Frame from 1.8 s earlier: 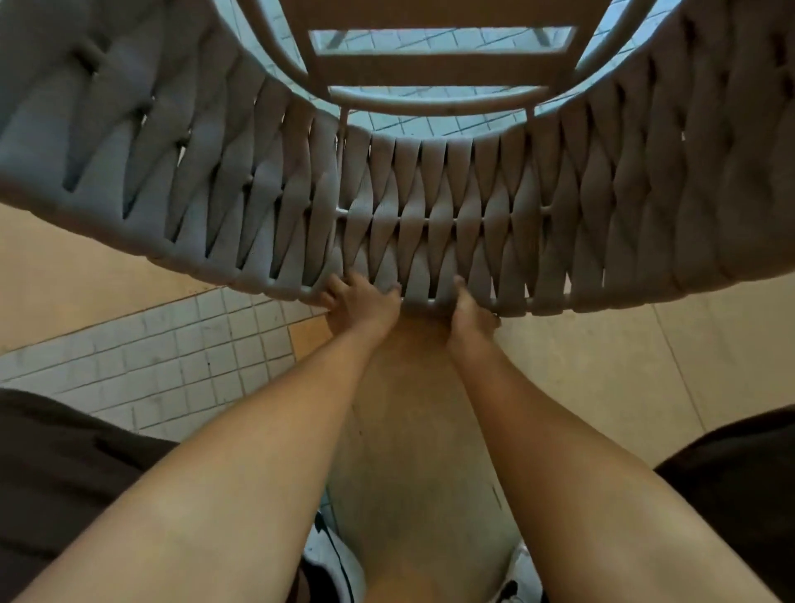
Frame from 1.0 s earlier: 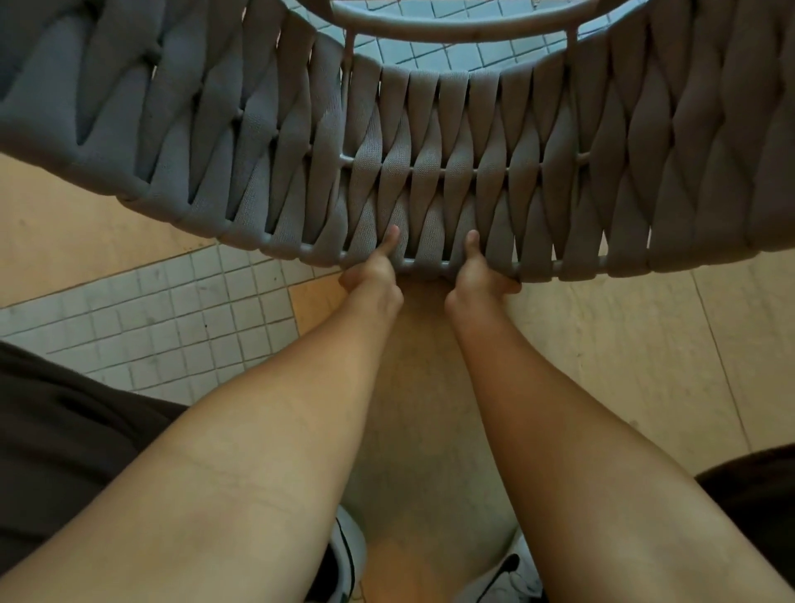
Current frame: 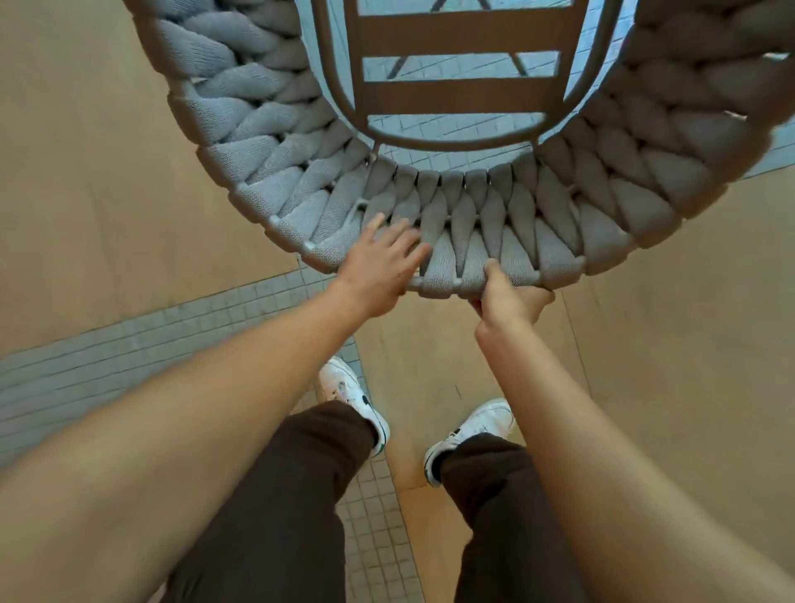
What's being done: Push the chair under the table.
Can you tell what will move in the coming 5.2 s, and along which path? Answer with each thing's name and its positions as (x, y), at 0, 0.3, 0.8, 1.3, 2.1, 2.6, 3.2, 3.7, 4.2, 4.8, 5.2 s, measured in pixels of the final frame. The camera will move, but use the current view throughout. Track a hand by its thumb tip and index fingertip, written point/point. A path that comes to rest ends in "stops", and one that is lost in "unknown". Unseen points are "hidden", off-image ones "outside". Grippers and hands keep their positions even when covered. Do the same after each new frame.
woven chair with slatted seat: (457, 99) (455, 57) outside outside outside outside outside outside outside outside outside
left hand: (397, 279)/(426, 234) (376, 254)/(419, 214) (298, 147)/(346, 132) (306, 28)/(322, 13) outside outside outside outside outside outside outside
right hand: (484, 260)/(519, 280) (490, 275)/(552, 266) (392, 192)/(425, 145) (373, 61)/(432, 56) outside outside outside outside outside outside outside

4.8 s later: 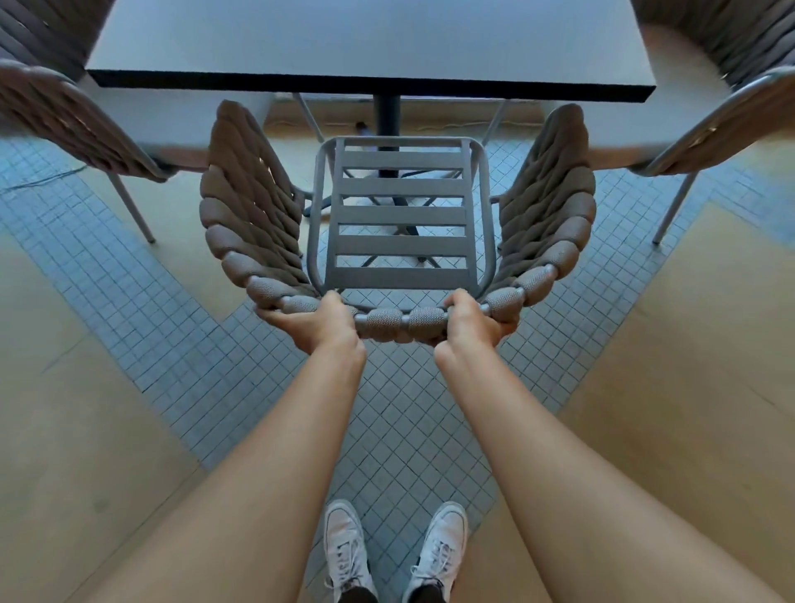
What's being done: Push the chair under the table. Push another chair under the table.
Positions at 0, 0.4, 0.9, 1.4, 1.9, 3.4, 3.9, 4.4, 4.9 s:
left hand: (336, 301)/(266, 304) (335, 309)/(269, 313) (334, 306)/(275, 315) (329, 306)/(281, 312) (384, 361)/(370, 365) outside outside outside outside
right hand: (446, 301)/(490, 309) (441, 308)/(486, 312) (437, 311)/(460, 315) (434, 306)/(453, 314) (443, 391)/(493, 360) outside outside outside outside

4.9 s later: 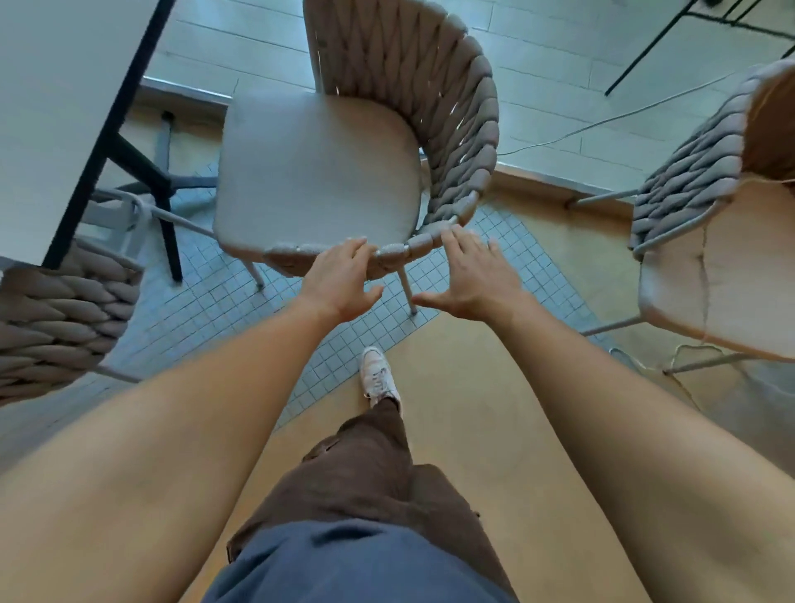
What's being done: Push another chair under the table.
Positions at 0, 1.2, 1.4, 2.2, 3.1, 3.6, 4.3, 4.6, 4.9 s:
woven chair with cushioned seat: (348, 155) (356, 160) (343, 152) (295, 135) (297, 126) (288, 120) (284, 110) (288, 101) (288, 121)
left hand: (382, 286)/(370, 246) (415, 255)/(411, 236) (400, 248)/(396, 228) (354, 234)/(343, 217) (409, 166)/(385, 165) (396, 163)/(374, 162) (391, 164)/(365, 173) (357, 158)/(321, 167) (355, 166)/(347, 235)
right hand: (411, 295)/(445, 224) (442, 243)/(434, 234) (425, 239)/(419, 230) (369, 227)/(359, 217) (420, 134)/(407, 126) (408, 142)/(390, 131) (396, 147)/(383, 140) (385, 114)/(369, 106) (375, 94)/(407, 92)

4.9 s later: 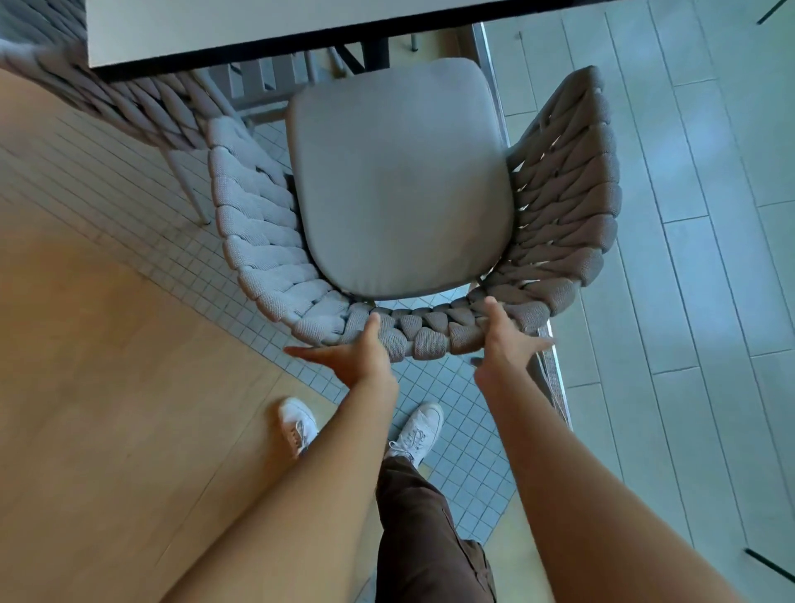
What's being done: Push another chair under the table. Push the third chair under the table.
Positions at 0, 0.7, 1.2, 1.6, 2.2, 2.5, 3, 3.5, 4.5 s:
woven chair with cushioned seat: (410, 209) (405, 210) (408, 205) (424, 188) (424, 188) (424, 188) (424, 188) (424, 188) hidden
left hand: (380, 313)/(293, 339) (368, 330)/(302, 329) (369, 320)/(310, 331) (316, 345)/(306, 350) outside outside outside outside outside
right hand: (486, 298)/(530, 327) (465, 322)/(474, 312) (471, 311)/(490, 321) (395, 373)/(419, 373) outside/(79, 277) outside outside outside outside

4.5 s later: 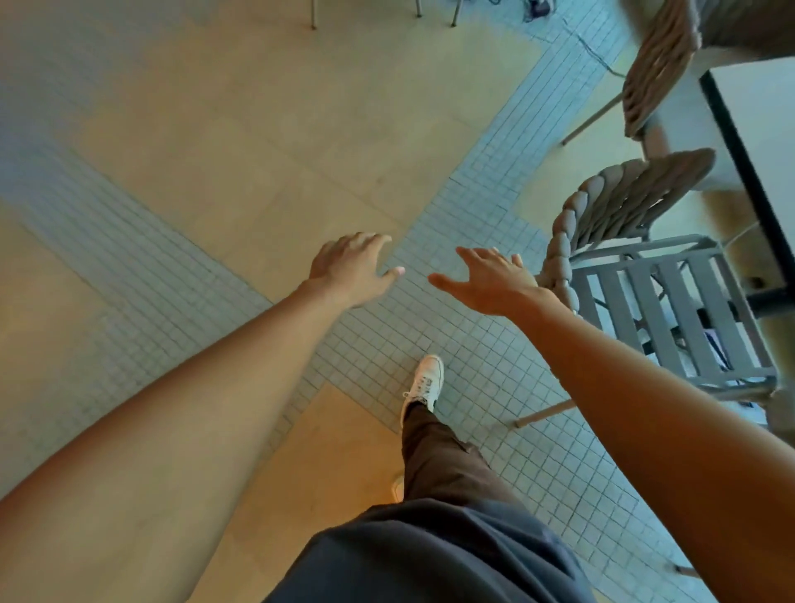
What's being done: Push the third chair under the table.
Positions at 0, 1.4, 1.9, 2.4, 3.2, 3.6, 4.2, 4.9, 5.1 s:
woven chair with cushioned seat: (696, 75) (696, 75) (696, 75) (696, 75) (696, 75) (696, 75) (753, 54) (752, 41) (762, 44)
left hand: (400, 266)/(384, 233) outside outside outside outside outside outside outside outside
right hand: (432, 274)/(460, 245) (478, 3)/(520, 21) outside outside outside outside outside outside outside

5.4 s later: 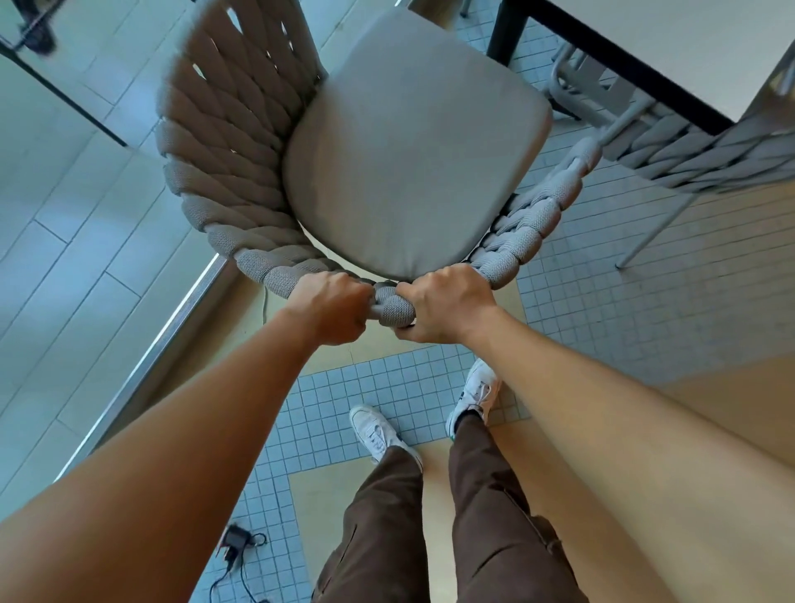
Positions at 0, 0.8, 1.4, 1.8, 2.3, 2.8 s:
woven chair with cushioned seat: (385, 155) (383, 158) (381, 151) (380, 142) (382, 130) (385, 125)
left hand: (362, 311)/(368, 299) (304, 263)/(223, 249) (308, 264)/(290, 257) (312, 248)/(291, 239) (320, 225)/(286, 224) (338, 237)/(295, 203)
right hand: (392, 322)/(406, 290) (409, 276)/(497, 267) (405, 284)/(438, 284) (406, 267)/(438, 268) (408, 249)/(435, 247) (387, 263)/(411, 298)

